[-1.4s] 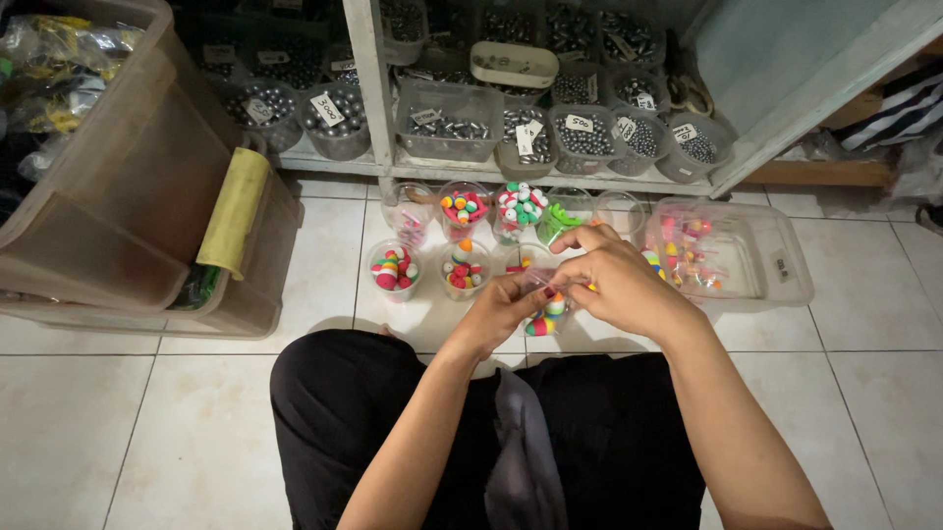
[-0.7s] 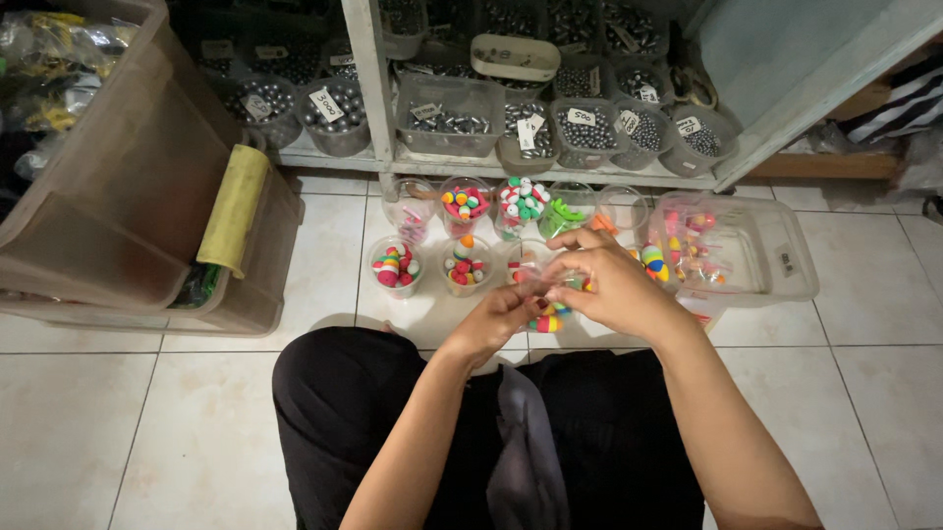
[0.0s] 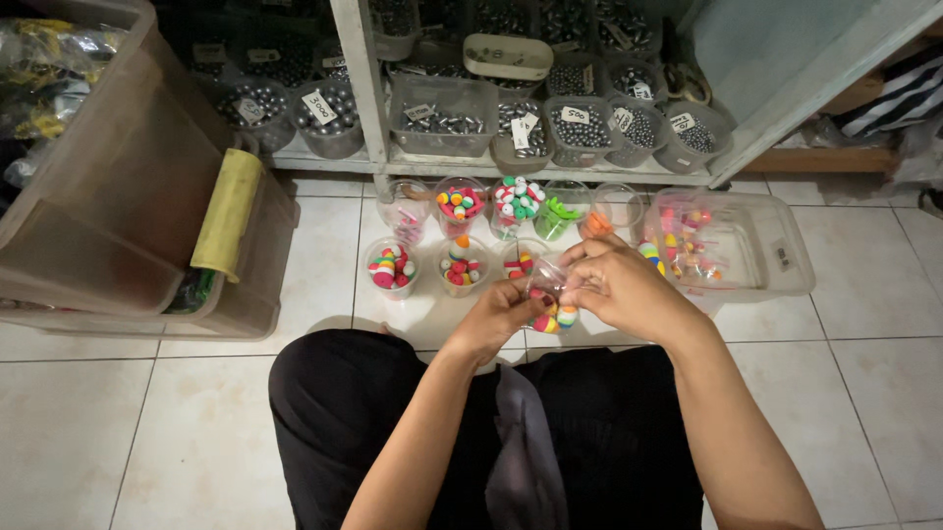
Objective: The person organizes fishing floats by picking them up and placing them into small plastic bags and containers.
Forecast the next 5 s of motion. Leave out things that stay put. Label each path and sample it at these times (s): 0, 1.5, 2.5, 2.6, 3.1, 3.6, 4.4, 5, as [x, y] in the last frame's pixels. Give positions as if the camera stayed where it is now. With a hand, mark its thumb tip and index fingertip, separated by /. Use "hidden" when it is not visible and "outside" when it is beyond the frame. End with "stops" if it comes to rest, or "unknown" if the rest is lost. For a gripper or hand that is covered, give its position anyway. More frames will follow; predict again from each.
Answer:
small zip bag of multicolored floats: [551, 305] [555, 334] [567, 334] [566, 333] [569, 335] [584, 311] [730, 227] [716, 224]
left hand: [554, 299]/[561, 293] [540, 303]/[538, 305] [549, 309]/[549, 309] [553, 307]/[551, 309] [561, 312]/[559, 310] [569, 287]/[568, 290] [470, 236]/[472, 230] [472, 233]/[472, 228]
right hand: [566, 302]/[572, 301] [593, 316]/[592, 316] [579, 314]/[584, 318] [582, 313]/[586, 319] [577, 310]/[579, 313] [597, 293]/[596, 292] [749, 219]/[741, 218] [752, 210]/[759, 205]

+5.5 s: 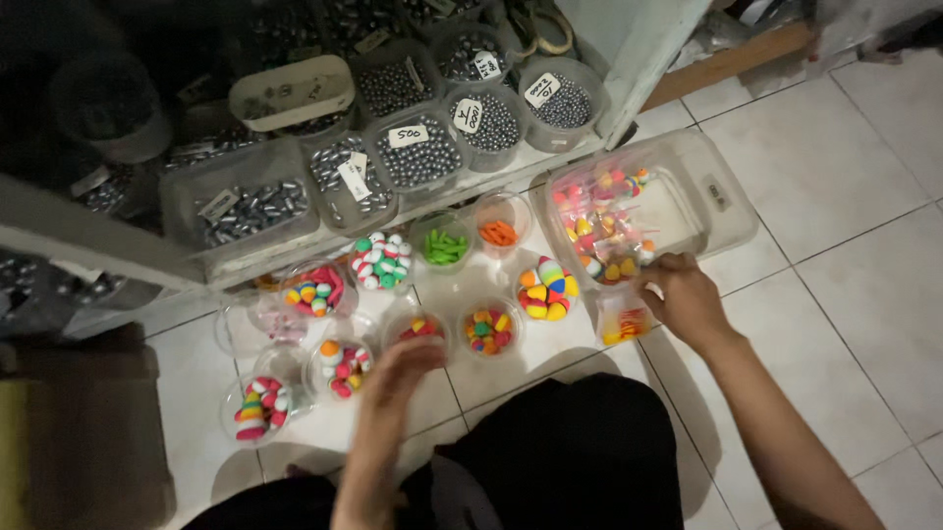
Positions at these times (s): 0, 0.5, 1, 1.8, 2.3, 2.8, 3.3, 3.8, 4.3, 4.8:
small clear zip bag: hidden hidden hidden hidden hidden [746, 264] [580, 381] [362, 437] [391, 416] [420, 457]
left hand: [421, 362]/[433, 346] [627, 333]/[625, 314] [629, 337]/[623, 336] [632, 308]/[631, 303] [629, 296]/[632, 289] [647, 289]/[632, 263] [591, 398]/[574, 382] [359, 458]/[358, 448] [387, 446]/[374, 449] [429, 505]/[395, 451]
right hand: [641, 295]/[639, 289] [653, 352]/[649, 349] [650, 348]/[651, 351] [666, 319]/[653, 314] [659, 300]/[648, 301] [752, 259]/[754, 251] [588, 387]/[582, 385] [381, 445]/[379, 439] [419, 416]/[416, 415] [418, 452]/[415, 443]

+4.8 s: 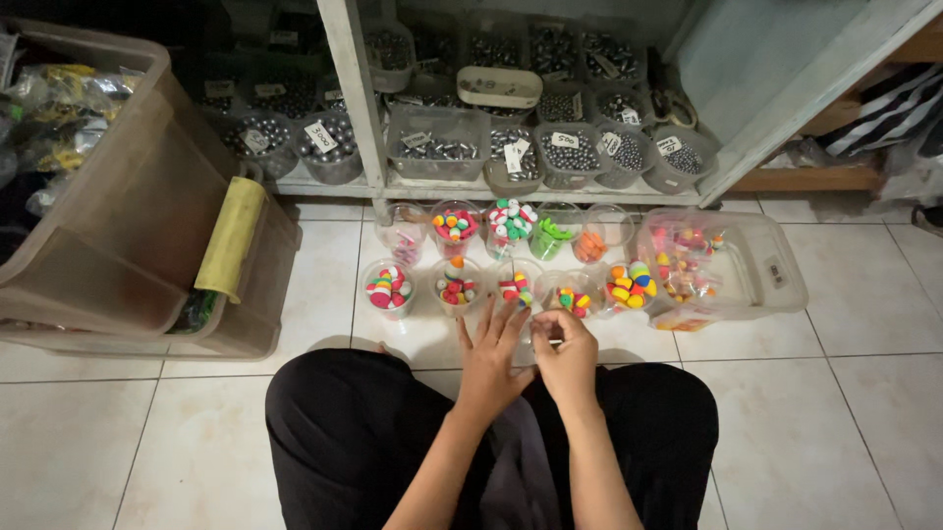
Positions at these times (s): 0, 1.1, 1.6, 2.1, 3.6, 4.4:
small clear zip bag: [536, 330] [459, 304] [466, 306] [470, 317] [474, 301] [473, 293]
yellow and pink float: hidden hidden [478, 292] [471, 316] hidden hidden
left hand: [529, 369]/[530, 309] [475, 302]/[464, 296] [484, 309]/[469, 300] [484, 322]/[476, 305] [475, 320]/[480, 301] [465, 306]/[467, 291]
right hand: [535, 326]/[537, 318] [515, 277]/[529, 270] [482, 301]/[485, 281] [472, 321]/[470, 312] [477, 324]/[490, 315] [515, 290]/[521, 282]

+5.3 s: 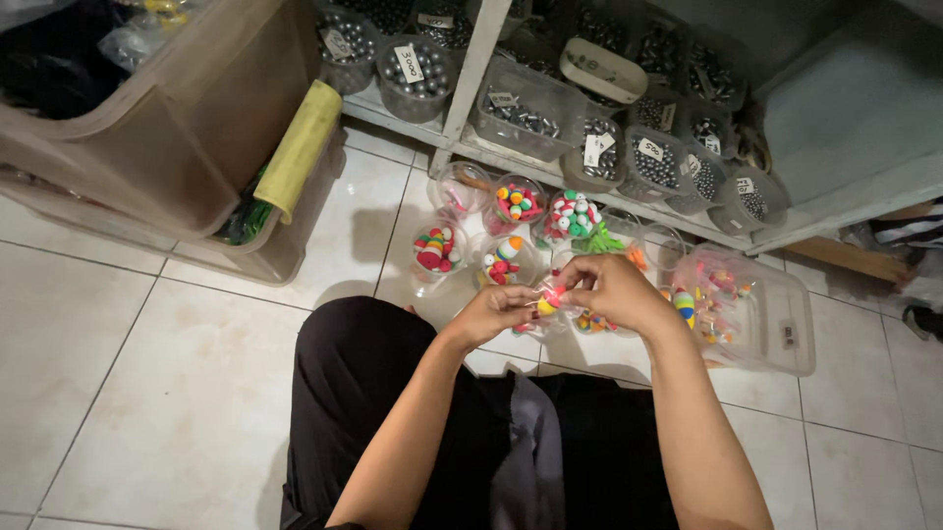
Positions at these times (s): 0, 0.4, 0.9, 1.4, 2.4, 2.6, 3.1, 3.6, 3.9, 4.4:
small clear zip bag: [542, 302] [536, 301] [531, 301] [530, 302] [517, 282] [515, 280] [531, 284] [531, 288] [538, 289] [540, 302]
yellow and pink float: [545, 306] [537, 310] [529, 316] [526, 316] [514, 296] [512, 292] [526, 298] [526, 303] hidden hidden
round pink-red float: [554, 294] [541, 294] [537, 307] [537, 306] [522, 277] [518, 274] [534, 280] [533, 287] [541, 293] [541, 309]
small yellow and red striped float: hidden hidden hidden hidden hidden hidden hidden hidden [620, 268] [555, 291]
left hand: [534, 316]/[543, 297] [530, 304]/[535, 292] [531, 295]/[535, 287] [534, 307]/[537, 295] [522, 278]/[524, 265] [518, 275]/[519, 266] [536, 282]/[538, 277] [534, 287]/[539, 279] [545, 296]/[550, 282] [548, 319]/[551, 306]
right hand: [561, 304]/[559, 291] [547, 304]/[546, 282] [541, 309]/[545, 296] [540, 299]/[543, 294] [596, 265]/[589, 257] [613, 288]/[612, 279] [608, 299]/[615, 309] [616, 300]/[616, 304] [635, 273]/[638, 260] [567, 298]/[566, 286]

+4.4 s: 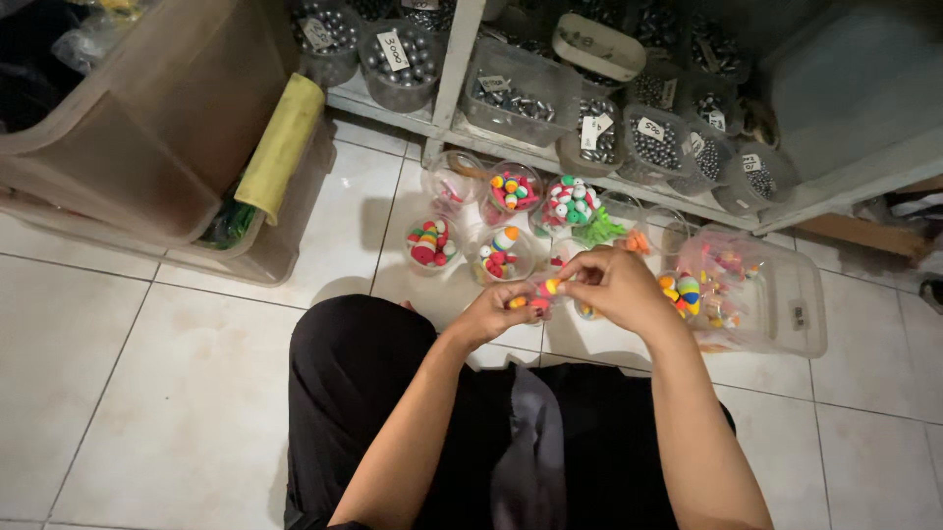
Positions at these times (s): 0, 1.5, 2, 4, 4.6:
small clear zip bag: [536, 297] [568, 340] [603, 367] [567, 319] [588, 307]
round pink-red float: [538, 305] [575, 345] [614, 376] hidden hidden
small yellow and red striped float: [551, 286] [575, 326] [607, 360] hidden hidden
left hand: [545, 315]/[548, 301] [574, 313]/[584, 315] [604, 347]/[604, 344] [547, 309]/[541, 303] [593, 307]/[588, 305]
right hand: [564, 293]/[562, 280] [597, 320]/[615, 288] [623, 363]/[624, 354] unknown

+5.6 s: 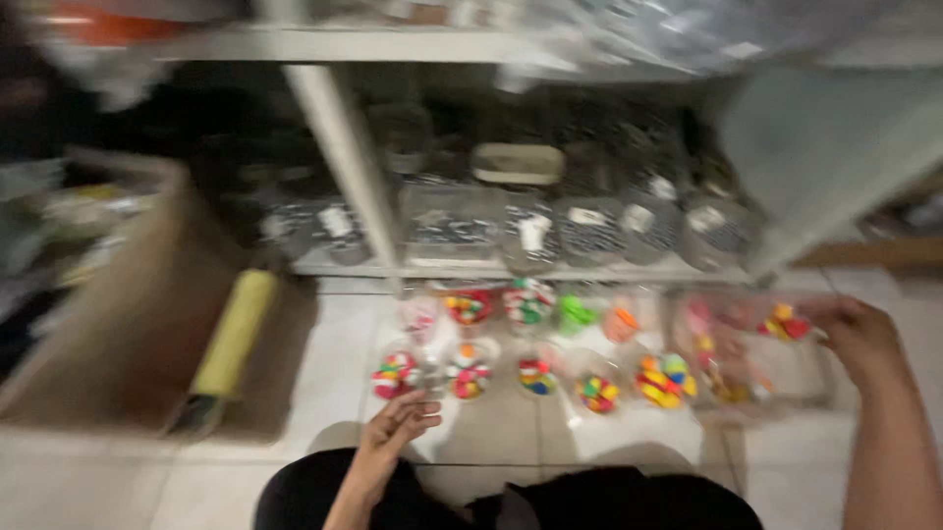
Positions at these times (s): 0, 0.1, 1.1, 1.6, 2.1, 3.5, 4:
small clear zip bag: [787, 321] [788, 324] [767, 320] stops
left hand: [419, 420]/[425, 395] [427, 414]/[434, 391] [451, 389]/[461, 377] [457, 385]/[468, 373] [468, 389]/[478, 378] [755, 448]/[758, 420] [739, 446]/[738, 417]
right hand: [808, 314]/[808, 310] [802, 319]/[805, 313] [775, 313]/[779, 309] [808, 306]/[815, 290] [798, 407]/[768, 397] [776, 421]/[770, 419] [786, 411]/[785, 413]

